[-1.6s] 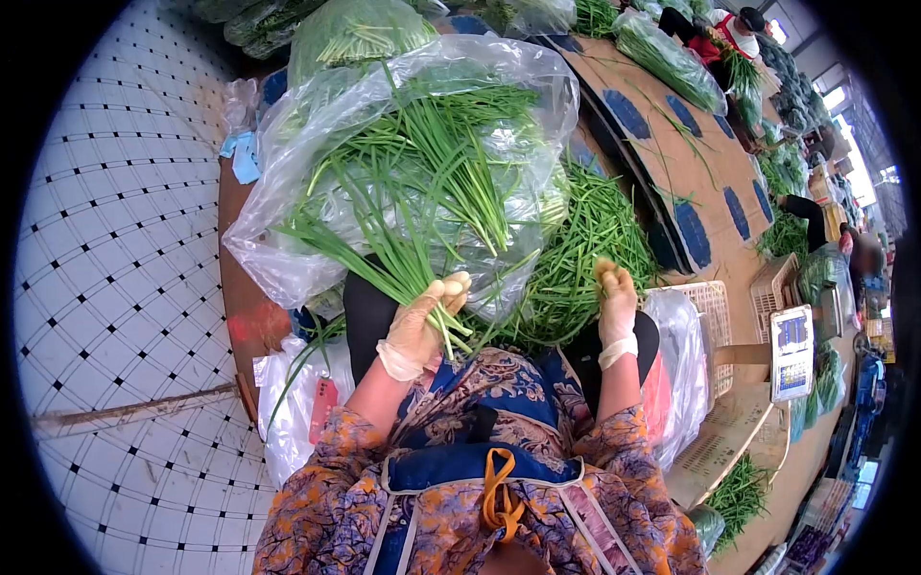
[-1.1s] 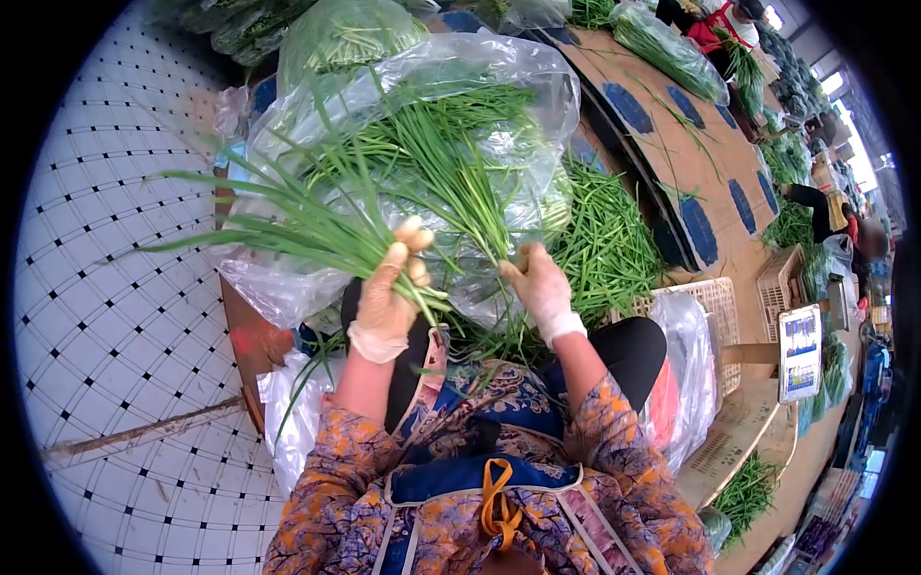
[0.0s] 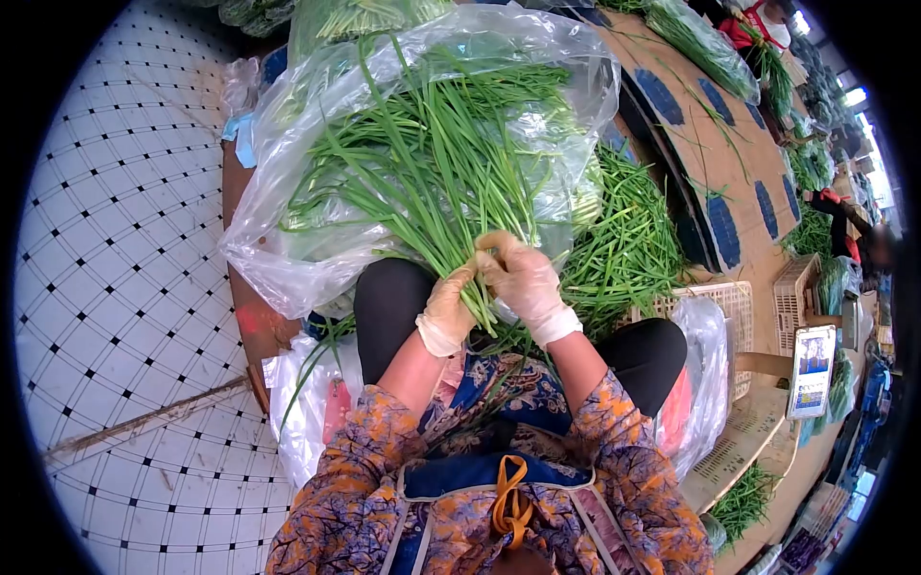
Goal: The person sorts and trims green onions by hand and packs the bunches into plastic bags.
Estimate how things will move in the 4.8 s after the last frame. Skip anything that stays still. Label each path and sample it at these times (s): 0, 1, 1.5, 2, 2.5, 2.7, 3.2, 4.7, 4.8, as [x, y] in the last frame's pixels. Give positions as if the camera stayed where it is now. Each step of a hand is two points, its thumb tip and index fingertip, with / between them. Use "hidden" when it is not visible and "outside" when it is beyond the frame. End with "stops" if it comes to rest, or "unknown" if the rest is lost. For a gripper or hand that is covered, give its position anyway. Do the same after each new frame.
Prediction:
bunch of green onions: [429, 230] [423, 234] [420, 234] [420, 237] [394, 216] [412, 214] [417, 212] [438, 192] [438, 191]
single green onion leaf: hidden hidden hidden hidden hidden hidden hidden [736, 221] [708, 236]
left hand: [469, 263]/[482, 251] [468, 260]/[486, 248] [487, 268]/[489, 256] [465, 257]/[483, 250] [457, 234]/[468, 227] [481, 238]/[486, 232] [470, 244]/[477, 235] [481, 231]/[482, 230] [483, 231]/[483, 230]
right hand: [482, 257]/[487, 246] [466, 279]/[468, 277] [465, 219]/[480, 211] [540, 263]/[537, 264] [527, 218]/[528, 228] [517, 237]/[524, 239] [612, 223]/[602, 223] [668, 227]/[648, 218] [669, 228]/[654, 217]

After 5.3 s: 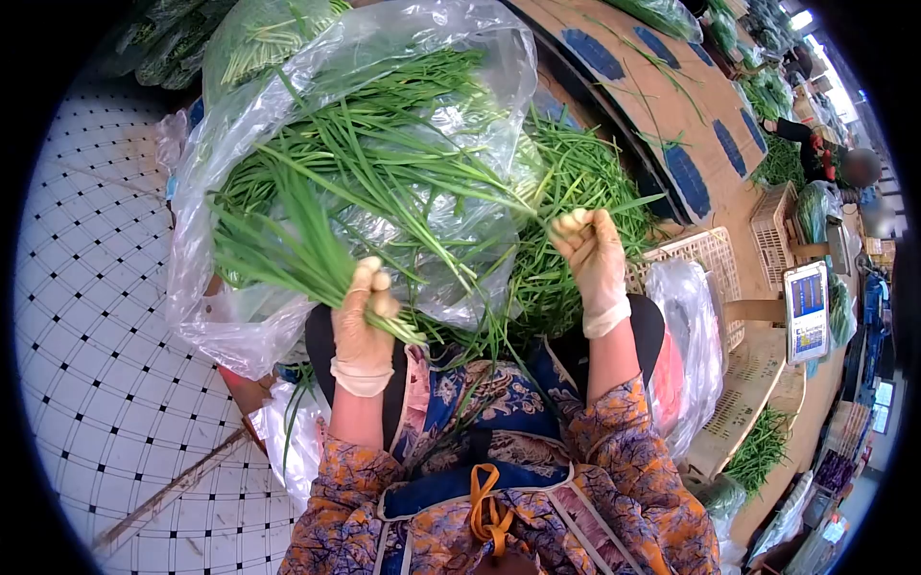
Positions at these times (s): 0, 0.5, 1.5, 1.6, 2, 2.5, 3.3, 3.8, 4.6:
bunch of green onions: [305, 256] [379, 215] [384, 218] [382, 218] [363, 229] [347, 253] [377, 255] [366, 254] [368, 254]
left hand: [369, 272]/[378, 259] [429, 252]/[441, 239] [437, 260]/[448, 248] [432, 261]/[448, 248] [401, 279]/[413, 259] [397, 288]/[419, 275] [429, 301]/[444, 284] [418, 298]/[430, 285] [430, 304]/[438, 290]
right hand: [602, 211]/[580, 214] [578, 239]/[581, 228] [501, 282]/[504, 273] [496, 285]/[495, 262] [491, 267]/[496, 262] [466, 276]/[458, 288] [519, 257]/[538, 230] [506, 252]/[497, 260] [576, 213]/[590, 193]

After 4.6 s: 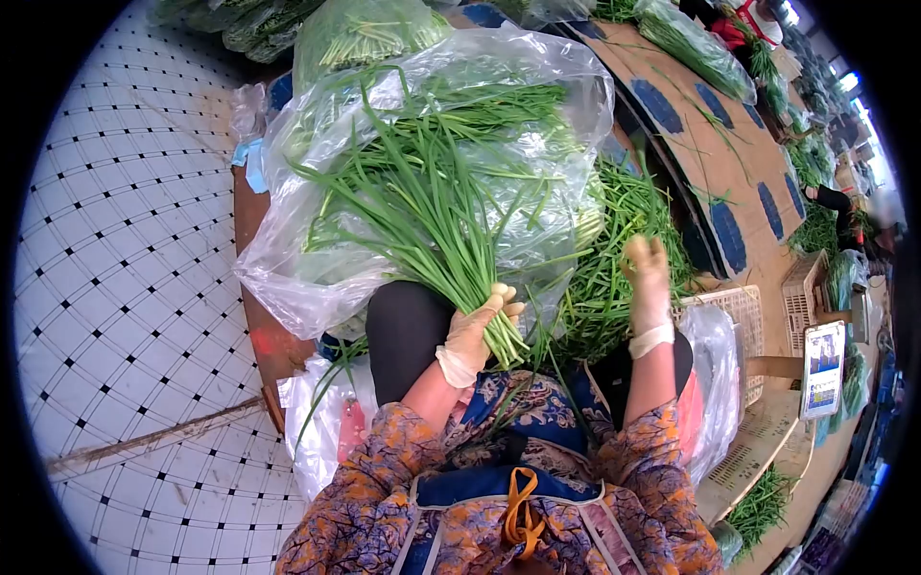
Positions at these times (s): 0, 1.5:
left hand: [498, 299]/[505, 289] [464, 293]/[491, 281]
right hand: [635, 241]/[646, 228] [496, 308]/[501, 301]

